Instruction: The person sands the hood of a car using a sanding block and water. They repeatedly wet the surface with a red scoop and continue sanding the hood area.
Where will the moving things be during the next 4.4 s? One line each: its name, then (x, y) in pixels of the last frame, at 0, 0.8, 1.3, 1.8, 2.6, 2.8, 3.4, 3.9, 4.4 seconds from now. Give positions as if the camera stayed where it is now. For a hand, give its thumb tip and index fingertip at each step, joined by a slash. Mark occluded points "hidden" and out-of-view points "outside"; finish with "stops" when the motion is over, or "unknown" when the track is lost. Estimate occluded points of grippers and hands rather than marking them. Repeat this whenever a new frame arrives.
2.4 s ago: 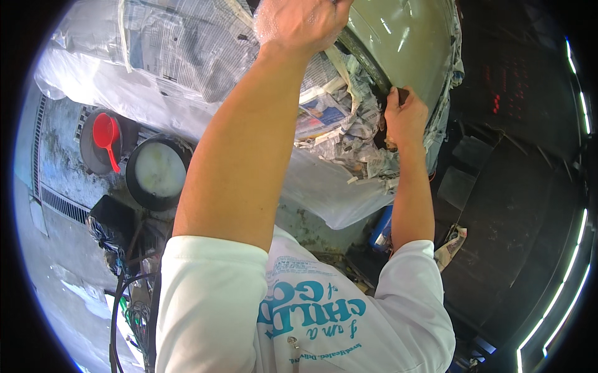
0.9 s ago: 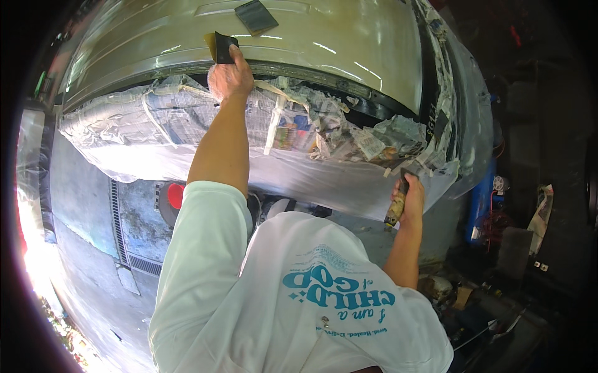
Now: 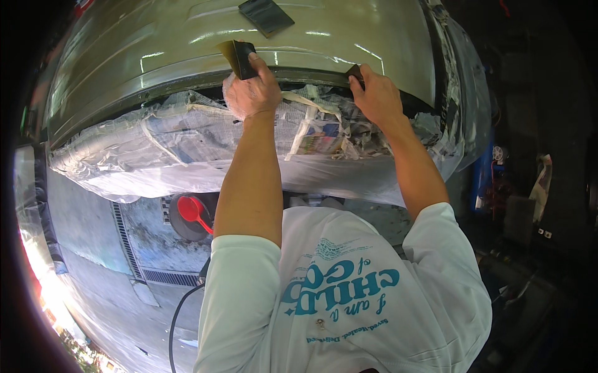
folded black and yellow sandpaper: (240, 59) (244, 57) (252, 55) (249, 56) (250, 52) (249, 54) (249, 53) (248, 52) (243, 55)
wooden-handled scraper: (356, 76) (359, 77) (377, 83) (364, 78) (388, 82) (368, 80) (378, 88) (377, 87) (422, 133)
left hand: (254, 55)/(251, 54) (258, 57)/(258, 65) (262, 55)/(262, 62) (258, 57)/(257, 63) (260, 53)/(259, 56) (260, 55)/(260, 63) (261, 54)/(260, 60) (259, 53)/(258, 55) (256, 54)/(258, 64)
right hand: (353, 81)/(362, 77) (357, 80)/(366, 80) (371, 80)/(381, 81) (359, 78)/(370, 77) (380, 80)/(389, 82) (361, 79)/(371, 80) (371, 84)/(380, 80) (371, 82)/(381, 81) (414, 107)/(418, 107)

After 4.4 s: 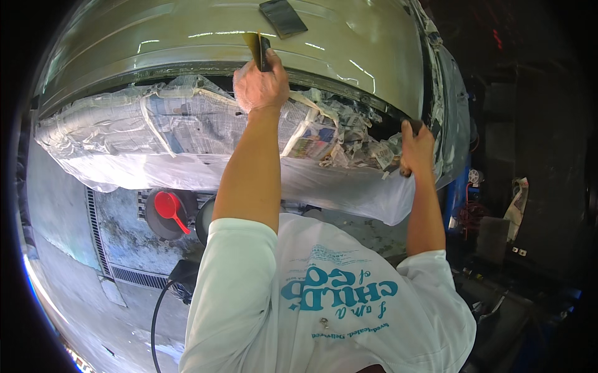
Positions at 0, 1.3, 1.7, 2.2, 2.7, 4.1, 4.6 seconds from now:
red plastic water scoop: (167, 206) (167, 206) (167, 206) (167, 206) (167, 210) (111, 177) (166, 72)
folded black and yellow sandpaper: (259, 50) (232, 255) (219, 270) (169, 236) (161, 225) (119, 227) (173, 116)
wooden-handled scraper: (409, 147) (367, 212) (329, 221) (311, 222) (321, 217) (253, 168) (223, 114)
left hand: (272, 52)/(270, 63) (237, 247)/(241, 239) (223, 265)/(232, 263) (173, 231)/(176, 234) (166, 222)/(174, 225) (128, 224)/(130, 220) (173, 115)/(162, 124)
right hand: (405, 123)/(408, 124) (354, 209)/(347, 199) (311, 214)/(310, 209) (300, 216)/(301, 214) (313, 214)/(315, 212) (237, 152)/(235, 128) (220, 75)/(218, 69)

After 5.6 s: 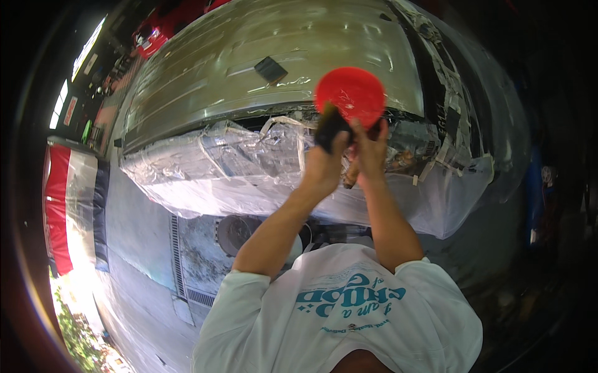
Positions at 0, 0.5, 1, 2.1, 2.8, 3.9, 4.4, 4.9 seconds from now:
red plastic water scoop: (349, 100) (407, 113) (378, 90) (436, 116) (473, 173) (435, 125) (472, 184) (434, 163)
folded black and yellow sandpaper: (331, 129) (353, 128) (335, 80) (371, 104) (373, 98) (298, 82) (224, 210) (221, 256)
wooden-handled scraper: (352, 173) hidden hidden hidden hidden (433, 187) (454, 233) (429, 224)
left hand: (342, 133)/(342, 133) (366, 129)/(361, 142) (343, 103)/(333, 100) (377, 109)/(369, 106) (379, 111)/(358, 103) (306, 94)/(306, 105) (229, 217)/(230, 221) (223, 264)/(223, 266)
right hand: (354, 122)/(373, 119) (423, 129)/(433, 105) (397, 105)/(413, 79) (451, 137)/(464, 120) (480, 194)/(494, 182) (451, 148)/(457, 135) (474, 204)/(487, 193) (443, 190)/(457, 171)

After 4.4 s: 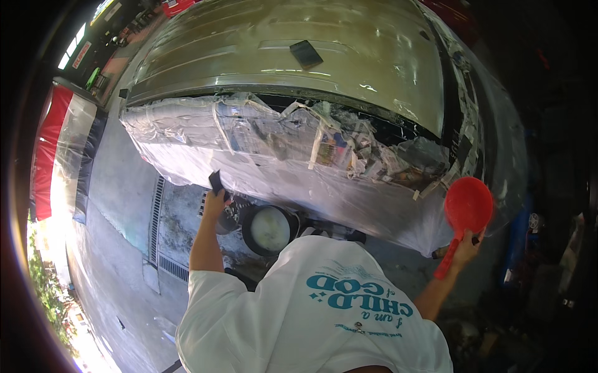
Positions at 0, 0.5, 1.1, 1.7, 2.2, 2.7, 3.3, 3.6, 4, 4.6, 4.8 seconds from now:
red plastic water scoop: (468, 209) (443, 180) (439, 172) (386, 82) (390, 74) (280, 56) (252, 34) (380, 66) (223, 45) (240, 160) (251, 205)
folded black and yellow sandpaper: (216, 183) (201, 230) (212, 238) (220, 264) (222, 267) (233, 270) (226, 269) (234, 275) (233, 276) (241, 285) (246, 296)
wooden-handled scraper: (442, 251) (424, 237) (420, 234) (407, 187) (389, 141) hidden hidden hidden hidden hidden hidden
left hand: (220, 192)/(219, 196) (203, 239)/(202, 241) (216, 245)/(214, 249) (225, 267)/(226, 271) (230, 273)/(226, 274) (238, 276)/(232, 274) (230, 275)/(230, 277) (235, 282)/(237, 284) (236, 281)/(236, 283) (243, 288)/(248, 291) (250, 297)/(254, 299)
right hand: (466, 228)/(479, 220) (444, 208)/(459, 194) (444, 200)/(462, 186) (383, 97)/(401, 74) (391, 89)/(407, 81) (252, 72)/(260, 41) (230, 47)/(243, 36) (375, 76)/(394, 51) (188, 80)/(187, 50) (214, 175)/(206, 159) (221, 210)/(216, 199)

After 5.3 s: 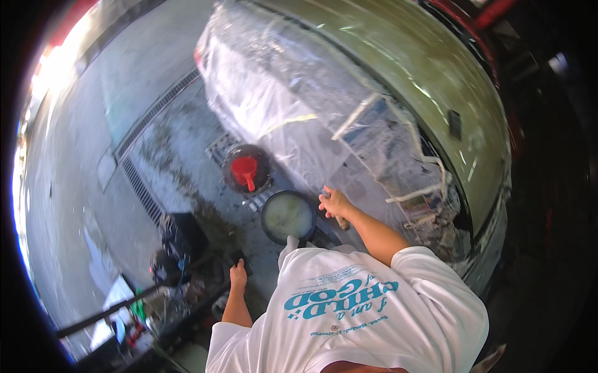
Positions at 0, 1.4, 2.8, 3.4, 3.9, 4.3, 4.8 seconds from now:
folded black and yellow sandpaper: (237, 257) (248, 213) (280, 198) (261, 231) (251, 240) (242, 259) (264, 243)
wooden-handled scraper: (336, 213) (372, 260) (407, 290) (471, 254) (475, 255) (489, 234) (487, 239)
left hand: (242, 259)/(242, 261) (252, 215)/(246, 213) (280, 205)/(278, 203) (267, 231)/(259, 230) (254, 244)/(246, 246) (250, 256)/(240, 256) (269, 249)/(259, 247)
right hand: (321, 198)/(326, 187) (369, 254)/(369, 253) (413, 287)/(408, 287) (470, 252)/(471, 258) (478, 251)/(475, 255) (486, 237)/(487, 237) (489, 248)/(493, 250)

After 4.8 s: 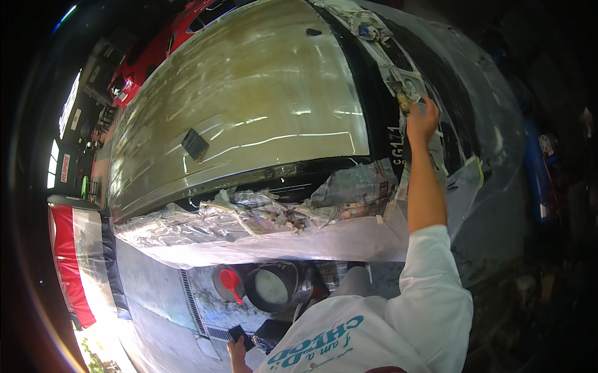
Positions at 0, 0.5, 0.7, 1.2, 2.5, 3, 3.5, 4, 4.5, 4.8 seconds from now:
folded black and yellow sandpaper: (239, 337) (287, 273) (302, 265) (294, 281) (200, 232) (238, 176) (227, 173) (225, 179) (265, 212) (303, 246)
left hand: (243, 338)/(243, 340) (288, 277)/(289, 273) (296, 269)/(301, 266) (289, 283)/(292, 284) (201, 235)/(209, 239) (238, 184)/(228, 171) (232, 183)/(218, 170) (230, 185)/(213, 175) (264, 212)/(257, 192) (305, 247)/(295, 216)
right hand: (411, 106)/(421, 98) (330, 272)/(327, 264) (311, 282)/(314, 278) (291, 297)/(292, 287) (396, 315)/(400, 318) (383, 342)/(389, 337) (337, 219)/(350, 212) (269, 171)/(272, 163) (292, 242)/(292, 221) (301, 252)/(296, 237)

